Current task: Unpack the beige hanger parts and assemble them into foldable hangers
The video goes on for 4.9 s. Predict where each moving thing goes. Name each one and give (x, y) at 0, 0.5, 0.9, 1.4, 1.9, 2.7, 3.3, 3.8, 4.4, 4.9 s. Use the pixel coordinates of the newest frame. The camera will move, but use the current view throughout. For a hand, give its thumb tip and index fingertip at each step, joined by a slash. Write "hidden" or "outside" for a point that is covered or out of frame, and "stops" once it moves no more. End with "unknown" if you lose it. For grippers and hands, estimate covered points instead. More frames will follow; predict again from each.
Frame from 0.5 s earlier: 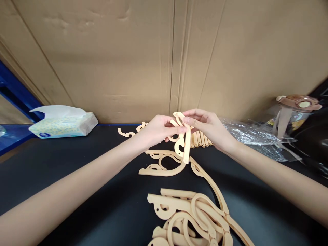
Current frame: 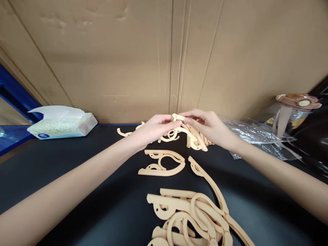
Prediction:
beige half hanger with hook: (193, 133) (194, 137) (181, 128) (182, 129) (180, 129) (200, 127) (192, 117) (178, 121) (178, 134) (205, 122)
left hand: (187, 125)/(182, 130) (190, 139)/(178, 139) (185, 127)/(172, 136) (185, 128)/(183, 134) (183, 132)/(183, 135) (178, 127)/(175, 131) (183, 115)/(187, 130) (168, 122)/(171, 126) (176, 129)/(173, 140) (151, 121)/(148, 124)
right hand: (184, 120)/(175, 118) (186, 126)/(178, 129) (185, 129)/(178, 129) (195, 127)/(189, 128) (196, 131)/(187, 131) (195, 119)/(192, 123) (196, 110)/(200, 106) (192, 120)/(191, 120) (192, 136)/(187, 140) (202, 111)/(197, 114)

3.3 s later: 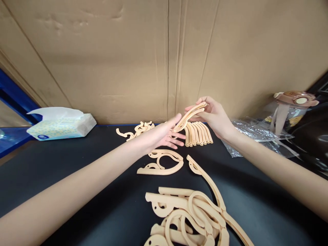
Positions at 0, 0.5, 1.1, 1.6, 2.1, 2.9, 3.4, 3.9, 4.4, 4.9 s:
beige half hanger with hook: (190, 116) (176, 120) (177, 133) (203, 121) (204, 129) hidden hidden hidden hidden hidden
beige foldable hanger: (218, 200) (218, 200) (218, 200) (218, 200) (218, 200) (217, 165) (233, 144) (201, 131) (172, 121) (168, 122)
left hand: (181, 114)/(185, 129) (167, 122)/(169, 126) (174, 128)/(172, 139) (150, 121)/(147, 124) (190, 168)/(189, 151) (191, 140)/(189, 136) (180, 123)/(177, 133) (157, 116)/(155, 118) (165, 122)/(160, 130) (171, 131)/(152, 132)
right hand: (193, 109)/(197, 106) (190, 119)/(189, 119) (190, 136)/(185, 139) (201, 110)/(196, 113) (206, 128)/(201, 128) (193, 136)/(190, 130) (194, 122)/(197, 127) (197, 109)/(196, 113) (202, 113)/(202, 105) (188, 126)/(188, 125)

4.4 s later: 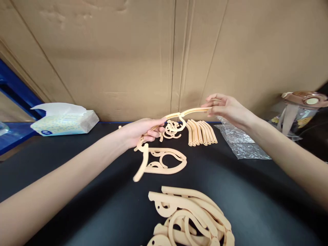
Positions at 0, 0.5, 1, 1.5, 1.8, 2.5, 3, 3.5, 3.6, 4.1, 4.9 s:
beige foldable hanger: (177, 119) (172, 120) (161, 120) (164, 117) (172, 123) (188, 122) (184, 128) (226, 132) (226, 129) (207, 122) (177, 112)
beige curved hanger arm: hidden hidden (211, 117) (207, 128) hidden hidden hidden hidden hidden hidden hidden
left hand: (169, 120)/(164, 128) (175, 130)/(155, 130) (171, 124)/(165, 132) (169, 120)/(162, 128) (184, 127)/(184, 142) (181, 120)/(174, 133) (178, 125)/(175, 137) (163, 119)/(159, 131) (157, 118)/(154, 127) (160, 123)/(155, 124) (174, 111)/(179, 117)
right hand: (207, 111)/(207, 103) (192, 125)/(192, 124) (209, 115)/(208, 119) (201, 121)/(200, 121) (189, 114)/(179, 125) (191, 119)/(190, 118) (195, 128)/(194, 131) (204, 106)/(200, 115) (208, 102)/(204, 109) (214, 103)/(214, 95) (200, 112)/(203, 106)

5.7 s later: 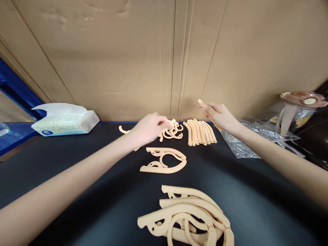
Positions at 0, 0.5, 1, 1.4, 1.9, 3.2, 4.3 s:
beige foldable hanger: (210, 116) (208, 131) hidden hidden hidden hidden hidden
beige foldable hanger: (166, 160) (166, 160) (166, 160) (166, 160) (166, 160) (198, 143) (168, 117)
left hand: (170, 123)/(166, 131) (161, 138)/(159, 135) (164, 152)/(165, 147) (189, 149)/(186, 142) (194, 143)/(191, 138) (173, 111)/(172, 125) (172, 124)/(173, 123)
right hand: (204, 107)/(199, 113) (210, 130)/(205, 130) (208, 135)/(201, 134) (212, 133)/(206, 127) (210, 138)/(206, 128) (187, 122)/(185, 121) (195, 114)/(197, 108)

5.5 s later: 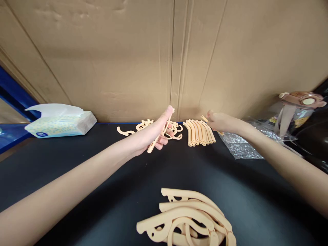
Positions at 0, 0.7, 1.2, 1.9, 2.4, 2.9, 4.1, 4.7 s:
beige foldable hanger: (161, 131) (171, 129) (197, 126) (225, 137) (178, 113) (203, 119) hidden hidden
beige foldable hanger: (181, 226) (181, 226) (181, 226) (181, 226) (181, 226) (181, 226) (181, 220) (183, 219)
left hand: (178, 112)/(172, 129) (173, 112)/(172, 123) (172, 114)/(167, 122) (175, 121)/(171, 126) (176, 114)/(176, 120) (180, 112)/(176, 128) (163, 210)/(166, 187) (158, 208)/(152, 197)
right hand: (209, 123)/(208, 122) (188, 114)/(187, 125) (191, 110)/(190, 112) (204, 103)/(200, 104) (194, 117)/(195, 113) (198, 109)/(195, 118) (209, 141)/(204, 140) (181, 206)/(179, 191)

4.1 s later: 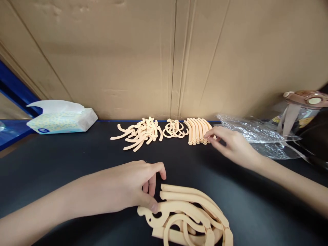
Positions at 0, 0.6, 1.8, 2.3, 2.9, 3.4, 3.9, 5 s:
beige foldable hanger: (179, 218) (182, 217) (178, 115) (167, 126) (160, 147) (180, 134) (191, 118) (179, 122)
left hand: (162, 208)/(165, 185) (157, 205)/(151, 195) (161, 112)/(166, 129) (170, 134)/(175, 130) (179, 129)/(167, 143) (171, 123)/(175, 129) (171, 120)/(162, 135) (174, 120)/(175, 127)
right hand: (209, 139)/(205, 139) (180, 205)/(178, 189) (208, 99)/(211, 99) (187, 123)/(186, 125) (201, 122)/(200, 118) (178, 130)/(181, 133) (193, 116)/(191, 118) (189, 123)/(194, 126)

